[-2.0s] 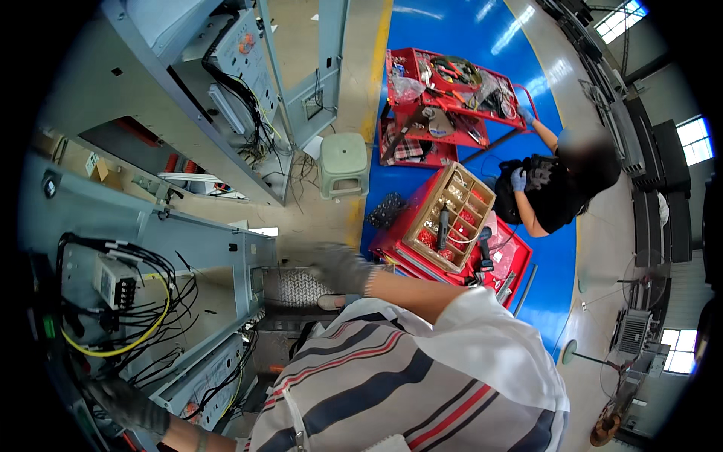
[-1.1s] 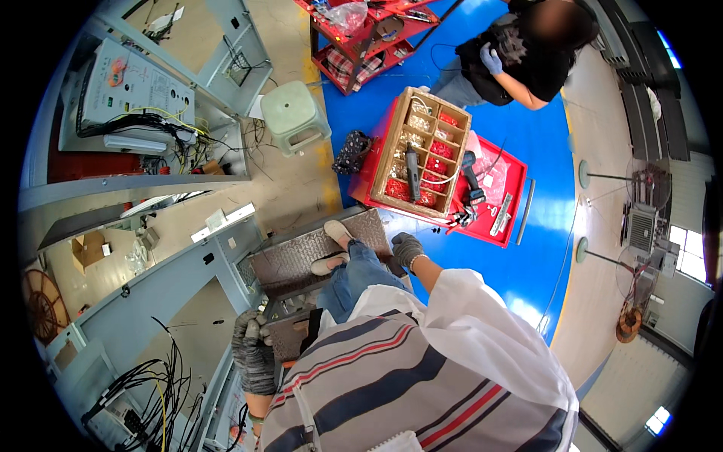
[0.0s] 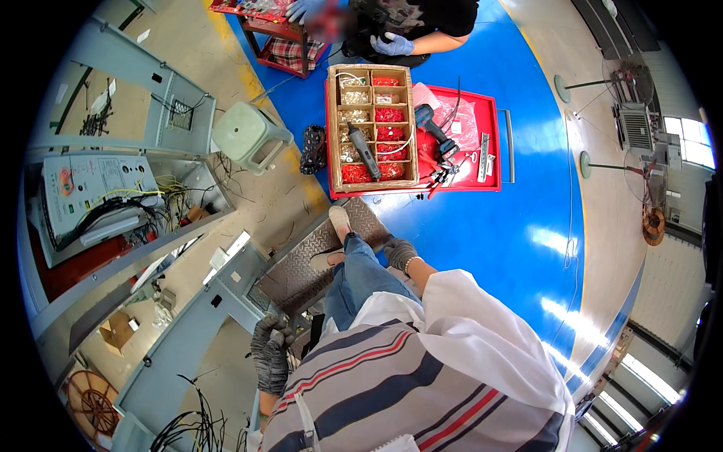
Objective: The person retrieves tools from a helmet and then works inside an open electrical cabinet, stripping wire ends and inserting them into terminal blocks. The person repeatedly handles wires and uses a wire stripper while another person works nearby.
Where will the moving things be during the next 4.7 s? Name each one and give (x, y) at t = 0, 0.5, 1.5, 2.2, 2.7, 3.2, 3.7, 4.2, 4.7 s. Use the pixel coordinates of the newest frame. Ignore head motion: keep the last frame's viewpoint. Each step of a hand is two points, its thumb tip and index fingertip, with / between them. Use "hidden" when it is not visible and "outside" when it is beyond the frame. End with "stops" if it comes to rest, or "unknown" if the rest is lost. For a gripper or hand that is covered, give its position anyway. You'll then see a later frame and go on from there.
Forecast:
left hand: (280, 335)/(276, 322) (294, 283)/(298, 280) (328, 270)/(331, 270) (294, 327)/(294, 324) (307, 347)/(308, 344) (311, 374)/(312, 371) (335, 369)/(331, 366) (357, 400)/(358, 394) (378, 412)/(383, 407)
right hand: (385, 248)/(385, 247) (394, 226)/(393, 226) (386, 267)/(390, 264) (373, 269)/(377, 266) (354, 280)/(357, 277) (341, 293)/(336, 292) (353, 286)/(354, 286) (333, 288)/(339, 284) (89, 314)/(93, 302)

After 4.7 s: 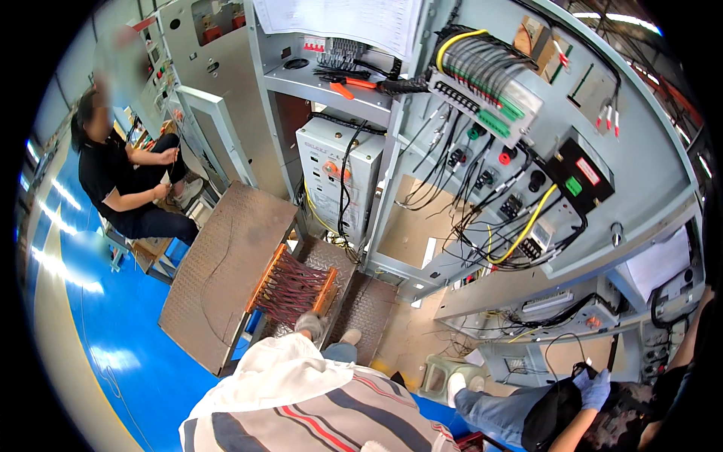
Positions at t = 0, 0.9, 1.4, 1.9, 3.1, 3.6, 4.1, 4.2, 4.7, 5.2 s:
bunch of black cable ties: (339, 75) (328, 70) (325, 71) (332, 52) (302, 227) (335, 135) (346, 128) (353, 125) stops
single black cable tie: hidden hidden hidden hidden (369, 233) (396, 270) (400, 264) (402, 262) (421, 234) (433, 240)
white square adhesive tie mount: hidden hidden hidden hidden hidden hidden hidden hidden (353, 223) (400, 213)
left hand: (326, 318)/(318, 317) (352, 66)/(350, 64) (360, 65)/(357, 63) (342, 58)/(349, 50) (294, 230)/(297, 218) (321, 123)/(321, 125) (337, 123)/(328, 119) (337, 119)/(329, 116) (354, 223)/(358, 217) (399, 216)/(403, 209)
right hand: (578, 383)/(575, 384) (593, 348)/(606, 343) (455, 319)/(461, 316) (393, 239)/(394, 229) (404, 212)/(404, 213) (427, 252)/(428, 253) (436, 252)/(438, 252) (435, 246)/(437, 246) (448, 245)/(443, 249) (470, 250)/(463, 257)

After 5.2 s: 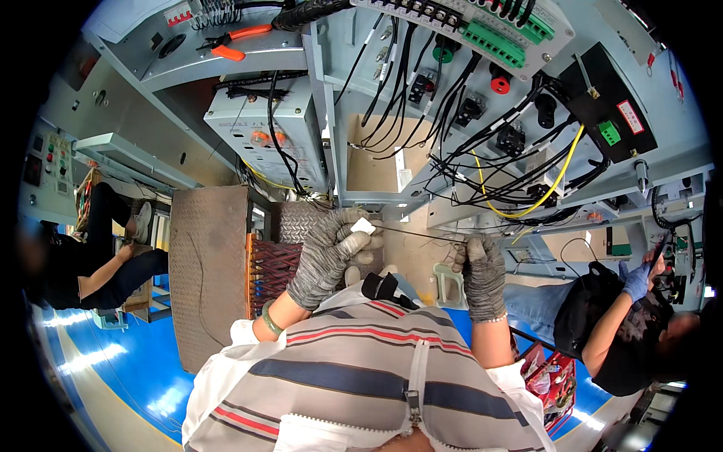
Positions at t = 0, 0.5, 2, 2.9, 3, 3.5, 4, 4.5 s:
white square adhesive tie mount: (363, 226) (362, 221) (445, 240) (444, 238) (441, 237) (447, 246) (451, 250) (453, 253)
left hand: (363, 236)/(364, 215) (364, 235)/(368, 211) (446, 248)/(449, 245) (439, 250)/(436, 238) (437, 248)/(433, 236) (438, 258)/(439, 245) (444, 263)/(448, 249) (445, 265)/(445, 251)
right hand: (472, 240)/(463, 245) (461, 227)/(457, 234) (451, 253)/(453, 233) (453, 257)/(456, 237) (453, 253)/(457, 237) (459, 251)/(458, 246) (475, 243)/(460, 243) (465, 250)/(462, 243)

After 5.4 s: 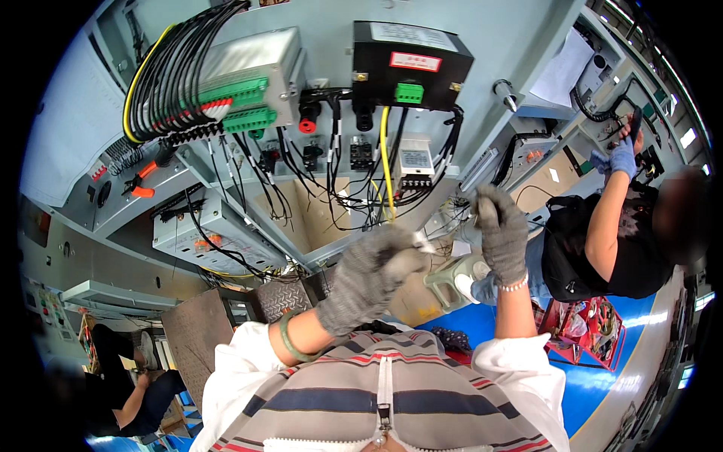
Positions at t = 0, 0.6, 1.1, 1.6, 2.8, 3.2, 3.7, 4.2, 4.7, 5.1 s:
single black cable tie: (454, 224) hidden hidden hidden hidden hidden hidden hidden hidden (489, 105)
white square adhesive tie mount: (424, 242) (455, 139) (460, 123) (464, 110) hidden hidden hidden (459, 96) stops
black wire bundle: (450, 141) (449, 168) (466, 162) (466, 143) (456, 121) (462, 118) (470, 121) (464, 136) (459, 124) (459, 142)
left hand: (422, 258)/(421, 251) (461, 153)/(441, 155) (471, 135)/(460, 134) (466, 127)/(453, 128) (448, 147)/(445, 148) (455, 147)/(454, 149) (451, 127)/(447, 132) (461, 123)/(458, 131) (462, 118)/(457, 119) (464, 109)/(465, 113)
right hand: (484, 200)/(481, 194) (463, 147)/(467, 134) (476, 164)/(481, 154) (516, 159)/(528, 144) (467, 139)/(476, 125) (468, 139)/(480, 125) (476, 140)/(484, 125) (499, 170)/(515, 147) (479, 151)/(486, 137) (498, 110)/(498, 97)

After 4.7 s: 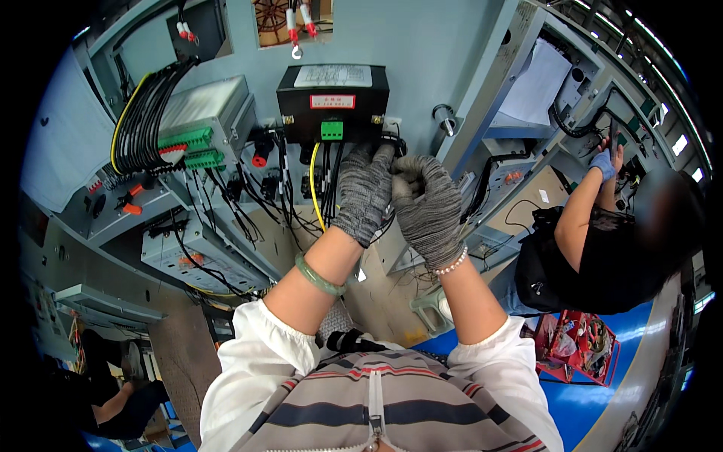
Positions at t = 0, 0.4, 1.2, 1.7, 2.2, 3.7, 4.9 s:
black wire bundle: (399, 153) (397, 168) (385, 157) (386, 168) stops
left hand: (388, 147)/(388, 148) (388, 138)/(392, 142) (381, 143)/(382, 134) (373, 149)/(374, 144) (386, 162)/(386, 157) (389, 148)/(389, 150) (376, 161)/(387, 164)
right hand: (395, 179)/(402, 164) (408, 137)/(412, 124) (393, 134)/(393, 121) (395, 132)/(396, 124) (409, 145)/(396, 121) (395, 142)/(393, 135) (397, 171)/(397, 141)

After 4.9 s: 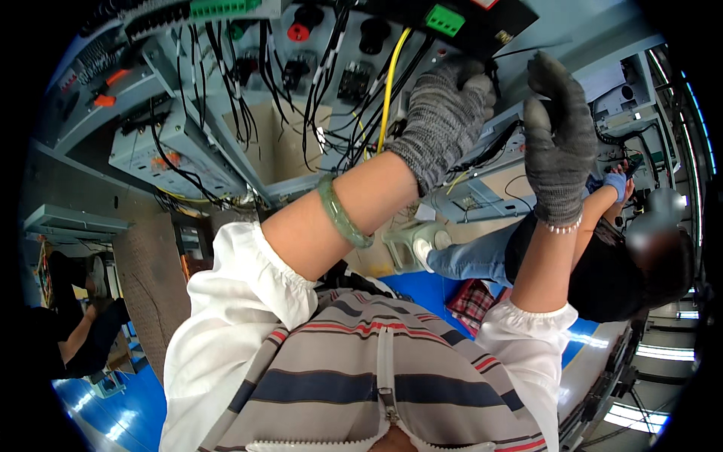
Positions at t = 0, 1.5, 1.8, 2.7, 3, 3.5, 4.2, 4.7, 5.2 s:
single black cable tie: (520, 51) (526, 53) (541, 41) (508, 11) stops
black wire bundle: (495, 85) (477, 64) (482, 67) (500, 50) (503, 49) (508, 40) (498, 44) (512, 52) (504, 46)
left hand: (490, 70)/(489, 80) (454, 25)/(466, 40) (455, 33)/(465, 48) (499, 66)/(484, 42) (501, 64)/(494, 43) (506, 48)/(499, 46) (499, 49)/(485, 40) (514, 55)/(500, 45) (496, 54)/(487, 45)
right hand: (531, 95)/(543, 63) (482, 50)/(482, 43) (504, 34)/(501, 32) (519, 58)/(524, 53) (519, 52)/(525, 47) (515, 53)/(517, 48) (497, 62)/(494, 57) (504, 61)/(517, 48) (510, 51)/(506, 50)

